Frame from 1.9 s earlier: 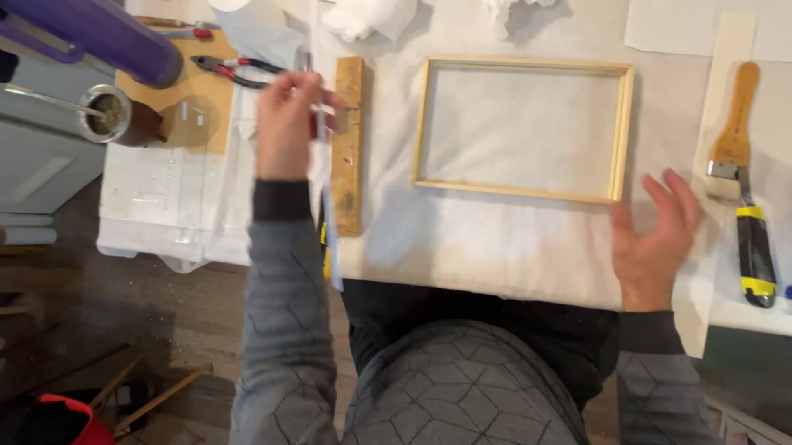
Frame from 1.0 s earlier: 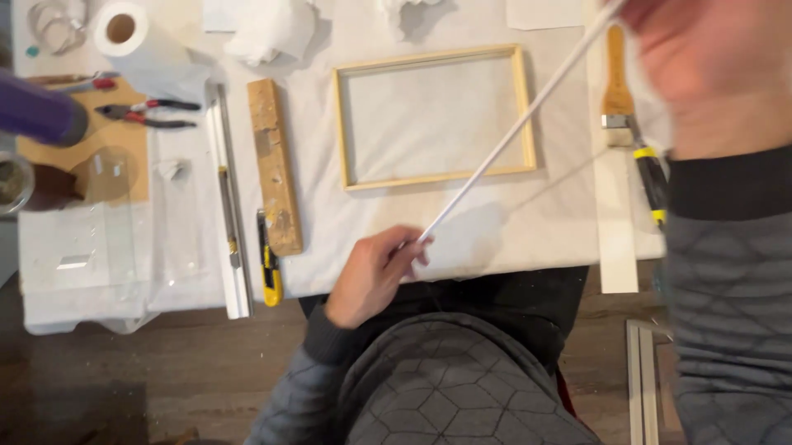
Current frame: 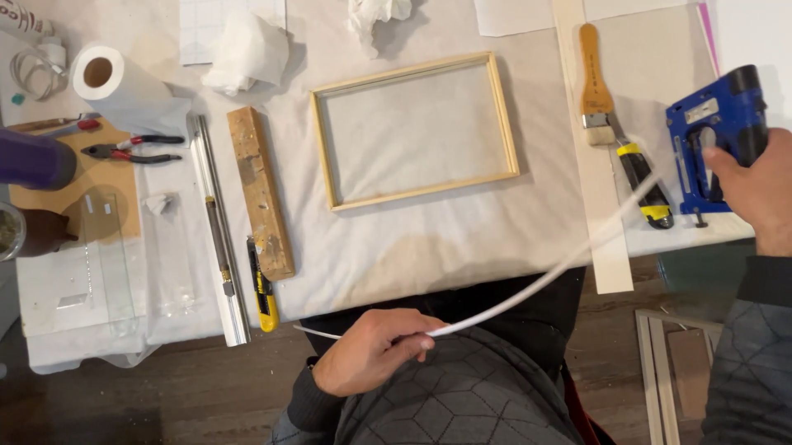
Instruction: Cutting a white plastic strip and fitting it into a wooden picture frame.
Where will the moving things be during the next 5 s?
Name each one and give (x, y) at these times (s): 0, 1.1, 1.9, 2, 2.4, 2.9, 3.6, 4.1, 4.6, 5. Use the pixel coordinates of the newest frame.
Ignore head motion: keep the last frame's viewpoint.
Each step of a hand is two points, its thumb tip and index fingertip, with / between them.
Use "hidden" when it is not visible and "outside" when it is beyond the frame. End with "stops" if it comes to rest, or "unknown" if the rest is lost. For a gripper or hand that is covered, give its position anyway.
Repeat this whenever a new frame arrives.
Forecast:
long white plastic strip: (520, 297) (468, 324) (481, 358) (483, 368) (497, 361) (510, 266) (514, 206) (498, 209) (535, 203) (575, 195)
blue staple gun: (718, 142) (359, 4) (352, 21) (352, 21) (352, 21) (352, 21) hidden hidden hidden hidden
light wooden picture frame: (415, 131) (415, 131) (418, 132) (421, 134) (416, 151) (420, 160) stops
left hand: (429, 342)/(444, 328) (381, 354)/(398, 334) (396, 371)/(415, 349) (400, 378)/(419, 356) (415, 375)/(434, 350) (425, 316)/(436, 287) (397, 237)/(393, 209) (348, 263)/(326, 236) (369, 242)/(360, 231) (512, 219)/(520, 202)
right hand: (721, 148)/(743, 144) (397, 13)/outside (407, 75)/(403, 67) (406, 79)/(400, 73) (398, 100)/(394, 90) (526, 282)/(501, 262) (626, 180)/(618, 196) (619, 180)/(611, 189) (579, 192)/(579, 194) (564, 195)/(561, 197)

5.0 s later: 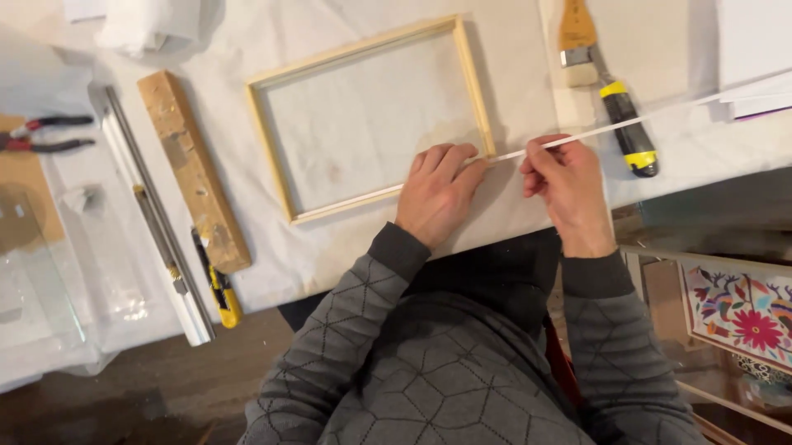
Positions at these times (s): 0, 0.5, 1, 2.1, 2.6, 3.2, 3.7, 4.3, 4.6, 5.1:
long white plastic strip: (544, 146) (539, 144) (489, 150) (532, 149) (528, 149) (534, 150) (530, 153) (617, 134) (615, 132) (575, 138)
large black and yellow utility knife: (625, 121) (625, 121) hidden (613, 127) (620, 141) (633, 173) (575, 157) (520, 126) (521, 126) (532, 176)
left hand: (475, 181)/(483, 161) (473, 176)/(484, 158) (467, 177)/(476, 161) (465, 179)/(476, 158) (467, 175)/(478, 155) (470, 177)/(474, 158) (469, 178)/(476, 156) (464, 178)/(468, 172) (461, 180)/(469, 171) (461, 180)/(477, 155)
right hand: (533, 145)/(530, 148) (573, 163)/(579, 149) (555, 132)/(544, 132) (602, 162)/(633, 135) unknown

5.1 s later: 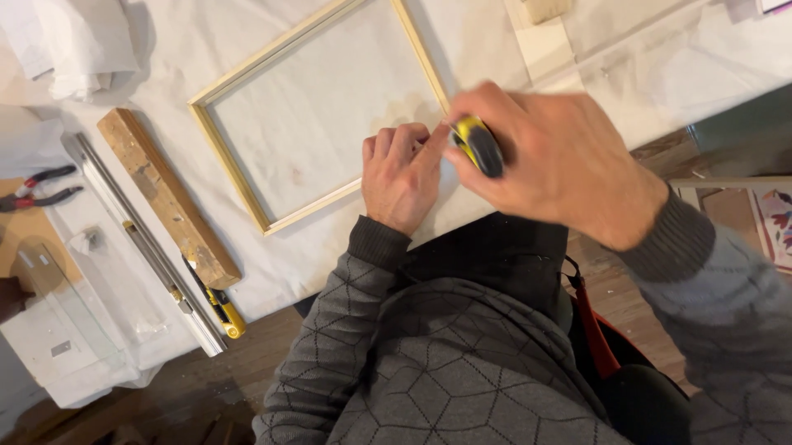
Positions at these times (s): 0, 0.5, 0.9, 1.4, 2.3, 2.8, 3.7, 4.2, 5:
long white plastic strip: (557, 83) (511, 100) (510, 102) (508, 104) (502, 108) (501, 107) (611, 22) (479, 46) (430, 42)
large black and yellow utility knife: (476, 145) (498, 197) (499, 206) (501, 206) (498, 206) (526, 200) (610, 175) (539, 160) (512, 154)
left hand: (437, 152)/(447, 123) (445, 146)/(447, 125) (445, 145)/(448, 125) (445, 146)/(449, 125) (443, 148)/(448, 129) (446, 148)/(447, 129) (461, 90)/(461, 79) (284, 72)/(292, 65) (244, 94)/(250, 90)
right hand: (453, 152)/(469, 121) (489, 222)/(493, 186) (494, 226)/(496, 193) (495, 225)/(498, 194) (494, 226)/(497, 198) (513, 222)/(527, 198) (597, 207)/(619, 183) (554, 200)/(518, 178) (577, 11)/(573, 11)

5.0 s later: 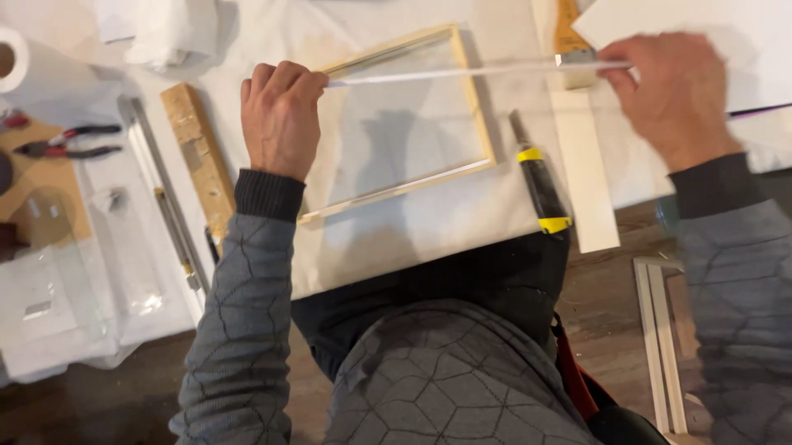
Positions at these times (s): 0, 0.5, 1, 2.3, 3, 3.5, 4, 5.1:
long white plastic strip: (495, 70) (436, 42) (429, 37) (439, 35) (436, 30) (436, 25) (439, 27) (454, 27)
large black and yellow utility knife: (540, 182) (540, 182) (540, 182) (540, 182) (540, 182) (540, 182) (540, 182) outside
white backing sheet: (693, 25) hidden hidden (738, 27) outside outside (721, 19) (721, 19)
left hand: (319, 83)/(325, 80) (247, 102)/(248, 84) (267, 99)/(267, 93) (271, 89)/(270, 85) (266, 84)/(267, 78) (267, 83)/(267, 78) (265, 85)/(265, 81) (447, 34)/(442, 31)
right hand: (619, 69)/(615, 69) (549, 10)/outside (553, 5)/outside (681, 104)/(685, 92) (619, 50)/outside (698, 71)/(699, 66) (635, 107)/(645, 87) outside

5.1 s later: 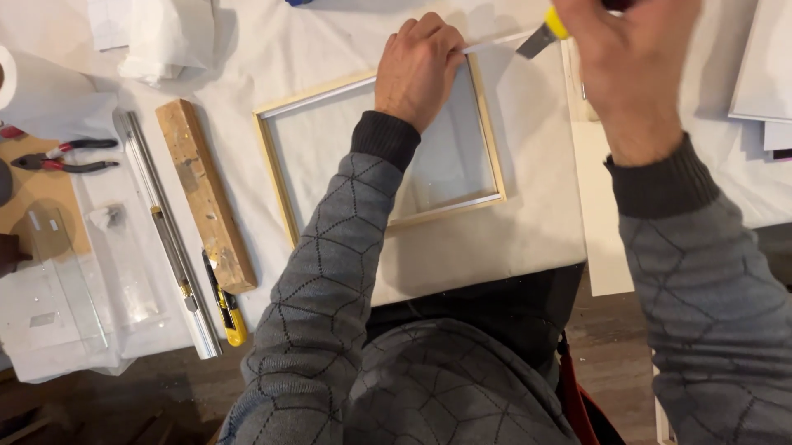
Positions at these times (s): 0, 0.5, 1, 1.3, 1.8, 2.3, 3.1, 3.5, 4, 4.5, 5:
long white plastic strip: (468, 49) (461, 53) (457, 55) (455, 58) (454, 59) (453, 59) (456, 56) (457, 59) (362, 87) (425, 174) (479, 263)
large black and yellow utility knife: (559, 20) (508, 35) (477, 43) (464, 47) (460, 49) (457, 49) (459, 48) (460, 49) (561, 87) (711, 143) (777, 303)
left hand: (460, 57)/(455, 54) (454, 55)/(449, 56) (454, 58)/(449, 56) (453, 59)/(449, 58) (449, 59)/(447, 59) (451, 56)/(448, 58) (456, 59)/(452, 57) (458, 58)/(453, 57) (456, 55)/(451, 54) (538, 134)/(547, 117) (570, 239)/(587, 231)

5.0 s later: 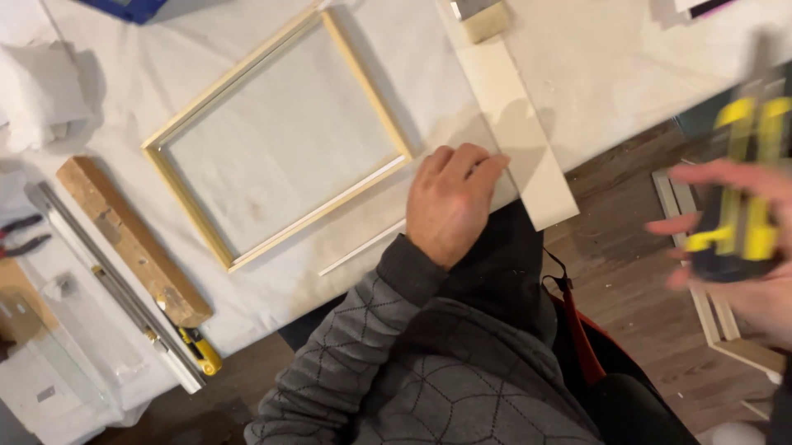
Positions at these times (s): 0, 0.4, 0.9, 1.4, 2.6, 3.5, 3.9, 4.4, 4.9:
long white plastic strip: (402, 225) (414, 222) (415, 223) (418, 221) (417, 220) (412, 219) (522, 196) (372, 294) (403, 223)
large black and yellow utility knife: (742, 179) (602, 218) (556, 213) (550, 211) (552, 208) (562, 219) (624, 152) (542, 160) (598, 118)
left hand: (491, 174)/(504, 160) (492, 179)/(512, 160) (489, 178)/(511, 156) (488, 180)/(513, 154) (493, 173)/(513, 156) (488, 176)/(509, 153) (517, 204)/(522, 183) (457, 234)/(455, 220) (324, 288)/(323, 283)
right hand: (659, 258)/(674, 180) (604, 250)/(616, 202) (576, 254)/(566, 206) (566, 259)/(558, 208) (566, 253)/(565, 200) (577, 260)/(581, 205) (595, 186)/(615, 160) (474, 215)/(496, 199) (536, 139)/(560, 127)

